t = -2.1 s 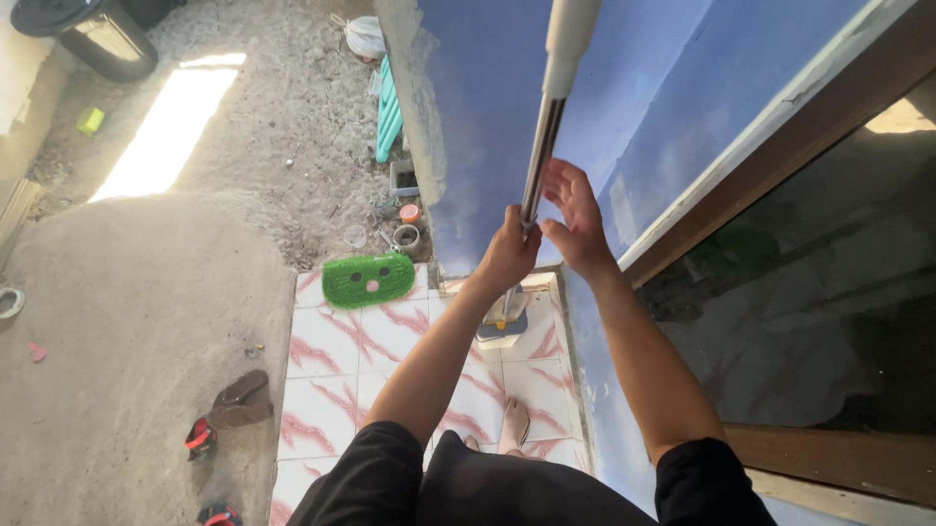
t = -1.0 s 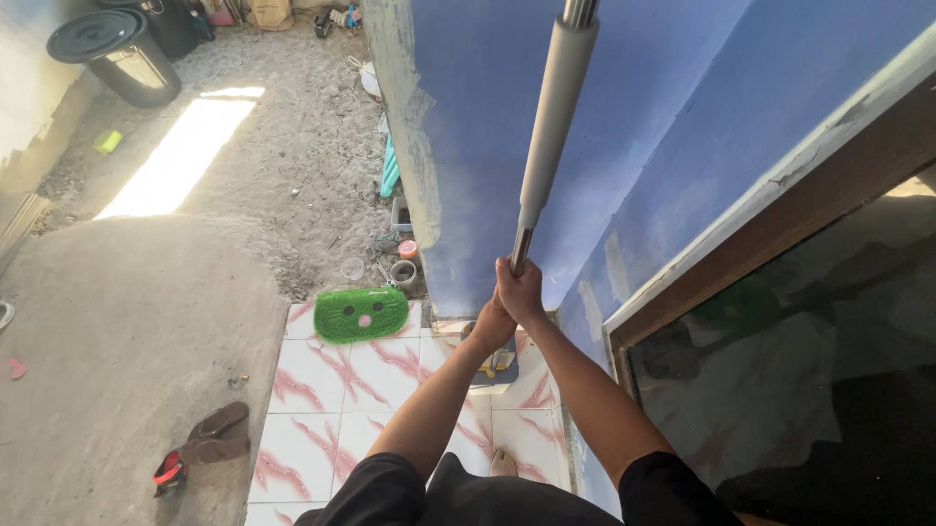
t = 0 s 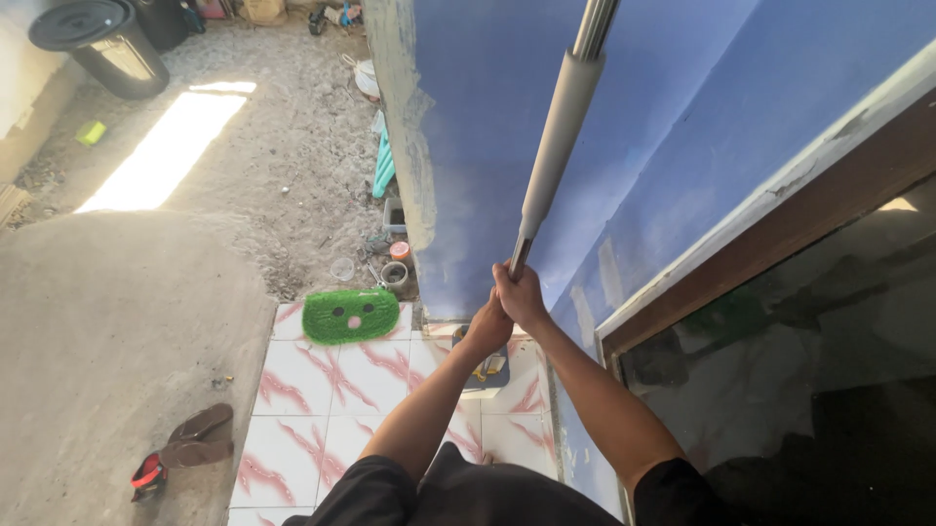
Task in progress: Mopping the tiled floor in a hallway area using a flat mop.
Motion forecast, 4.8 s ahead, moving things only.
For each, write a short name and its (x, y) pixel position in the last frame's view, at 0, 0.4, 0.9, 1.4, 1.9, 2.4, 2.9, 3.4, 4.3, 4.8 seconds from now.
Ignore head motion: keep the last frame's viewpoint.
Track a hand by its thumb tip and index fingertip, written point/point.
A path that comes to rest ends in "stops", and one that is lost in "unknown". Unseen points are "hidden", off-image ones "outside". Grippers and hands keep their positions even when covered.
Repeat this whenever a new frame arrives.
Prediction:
flat mop with steel and grey handle: (521, 256) (535, 239) (528, 274) (515, 306) (543, 257) (551, 265) (519, 290) (536, 255) stops
left hand: (514, 308)/(509, 286) (528, 296)/(515, 264) (523, 333)/(514, 302) (515, 346)/(511, 317) (530, 315)/(522, 292) (533, 324)/(530, 298) (516, 331)/(516, 302) (522, 311)/(522, 292) (528, 313)/(522, 293) (527, 310)/(523, 285)
right hand: (495, 265)/(497, 279) (508, 235)/(512, 252) (504, 285)/(507, 303) (493, 314)/(497, 327) (514, 264)/(519, 277) (525, 271)/(528, 290) (497, 294)/(500, 308) (508, 259)/(515, 278) stops

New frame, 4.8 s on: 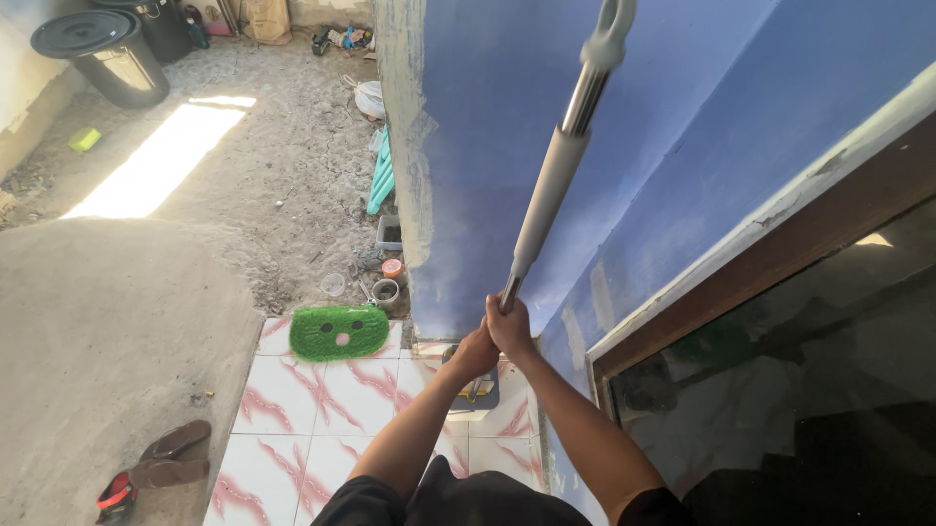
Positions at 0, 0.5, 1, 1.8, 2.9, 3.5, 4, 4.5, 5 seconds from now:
flat mop with steel and grey handle: (512, 289) (526, 282) (539, 305) (529, 350) (526, 332) (480, 362) (426, 485) (478, 471) outside
left hand: (501, 342)/(498, 316) (515, 334)/(506, 317) (545, 346)/(523, 325) (530, 382)/(522, 347) (536, 370)/(522, 353) (475, 428)/(463, 392) (434, 524)/(422, 502) outside outside
right hand: (487, 295)/(491, 309) (509, 313)/(517, 283) (503, 368)/(508, 348) (509, 377)/(508, 355) (508, 379)/(512, 371) (470, 449)/(470, 430) (495, 505)/(496, 482) outside outside

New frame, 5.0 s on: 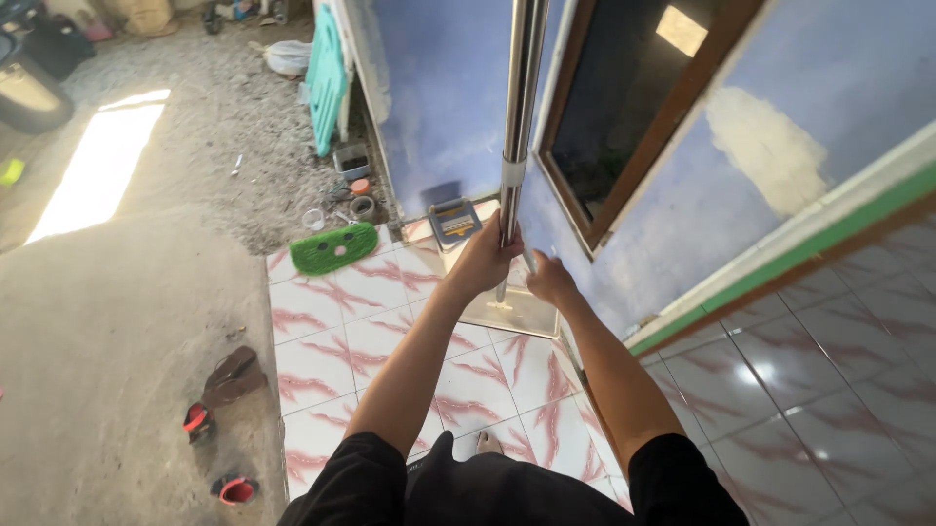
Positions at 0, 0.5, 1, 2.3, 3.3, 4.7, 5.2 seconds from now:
flat mop with steel and grey handle: (509, 219) (576, 398) outside outside outside outside outside
left hand: (518, 247)/(514, 233) (563, 413)/(565, 396) outside outside outside outside outside
right hand: (527, 274)/(536, 247) (585, 381)/(620, 334) outside outside outside outside outside

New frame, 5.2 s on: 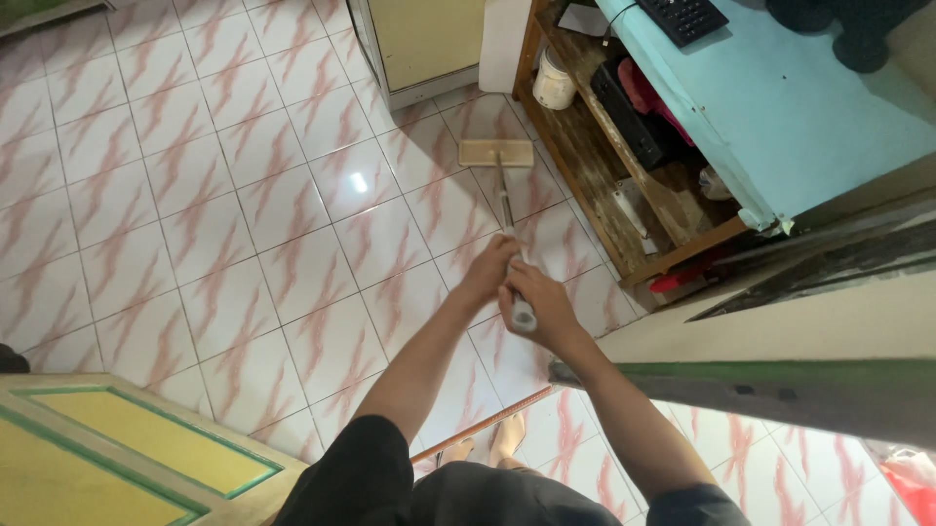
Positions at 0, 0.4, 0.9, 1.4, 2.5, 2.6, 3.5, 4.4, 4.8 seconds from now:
flat mop with steel and grey handle: (507, 219) (497, 256) (476, 255) (473, 146) (447, 38) (446, 51) (403, 79) (370, 86) (367, 140)
left hand: (517, 264)/(522, 246) (513, 288)/(516, 275) (501, 288)/(499, 276) (488, 199)/(489, 182) (478, 77)/(464, 59) (483, 91)/(466, 74) (456, 131)/(441, 110) (424, 125)/(407, 138) (436, 210)/(414, 204)
right hand: (504, 292)/(511, 290) (487, 330)/(493, 326) (472, 325)/(481, 325) (469, 210)/(477, 206) (452, 100)/(448, 89) (456, 116)/(451, 108) (427, 150)/(418, 143) (393, 156)/(387, 144) (399, 224)/(395, 207)

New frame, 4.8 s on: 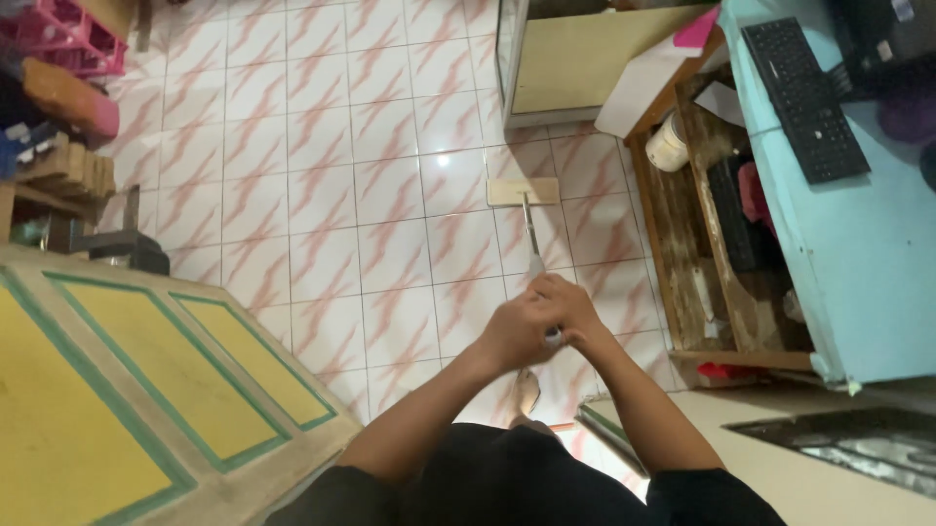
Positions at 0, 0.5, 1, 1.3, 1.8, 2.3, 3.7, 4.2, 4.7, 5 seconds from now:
flat mop with steel and grey handle: (534, 251) (543, 282) (589, 196) (594, 198) (534, 289) (571, 244) (579, 329) (572, 330) (577, 340) (550, 360)
left hand: (580, 340)/(562, 325) (565, 364)/(554, 353) (600, 262)/(585, 259) (607, 265)/(591, 259) (507, 377)/(492, 355) (548, 296)/(529, 297) (540, 419)/(527, 397) (523, 403)/(509, 382) (521, 404)/(511, 387) (486, 429)/(473, 406)
right hand: (533, 313)/(533, 297) (525, 327)/(530, 314) (563, 241)/(565, 233) (569, 242)/(573, 233) (495, 334)/(501, 309) (526, 281)/(538, 259) (533, 363)/(542, 347) (520, 358)/(533, 342) (524, 365)/(538, 349) (493, 386)/(509, 367)

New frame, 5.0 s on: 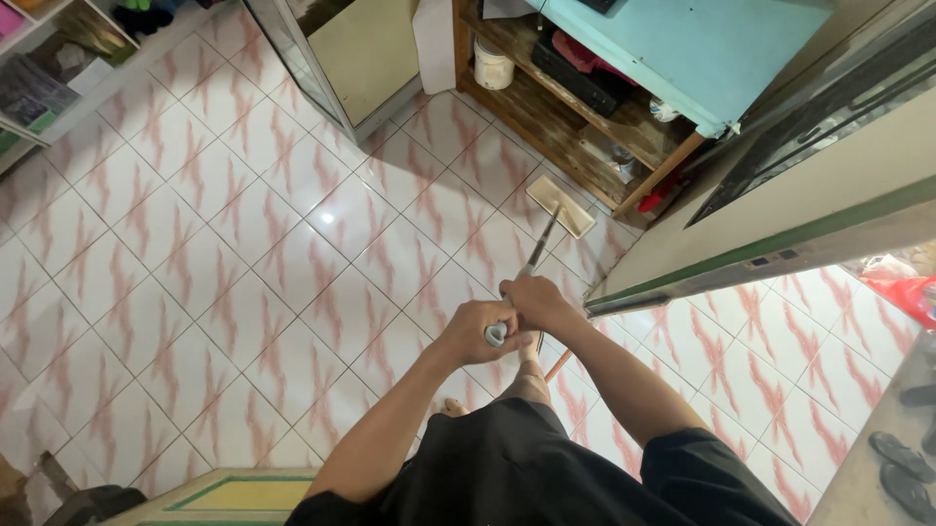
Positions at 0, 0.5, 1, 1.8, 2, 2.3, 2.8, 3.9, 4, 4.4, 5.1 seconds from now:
flat mop with steel and grey handle: (532, 260) (532, 259) (519, 254) (486, 212) (490, 189) (458, 212) (395, 254) (404, 276) (428, 265) (474, 234) (452, 284)
left hand: (528, 343)/(505, 336) (532, 338)/(512, 329) (515, 323)/(495, 320) (471, 290)/(452, 280) (480, 248)/(463, 242) (436, 292)/(420, 283) (365, 336)/(354, 323) (365, 370)/(361, 348) (391, 351)/(385, 333) (448, 301)/(440, 287) (403, 375)/(409, 346)
right hand: (508, 321)/(508, 298) (514, 311)/(513, 289) (503, 298)/(501, 282) (472, 269)/(471, 254) (468, 237)/(473, 215) (438, 259)/(445, 246) (378, 299)/(386, 282) (383, 320)/(396, 303) (413, 306)/(420, 291) (458, 267)/(463, 257) (427, 318)/(449, 310)

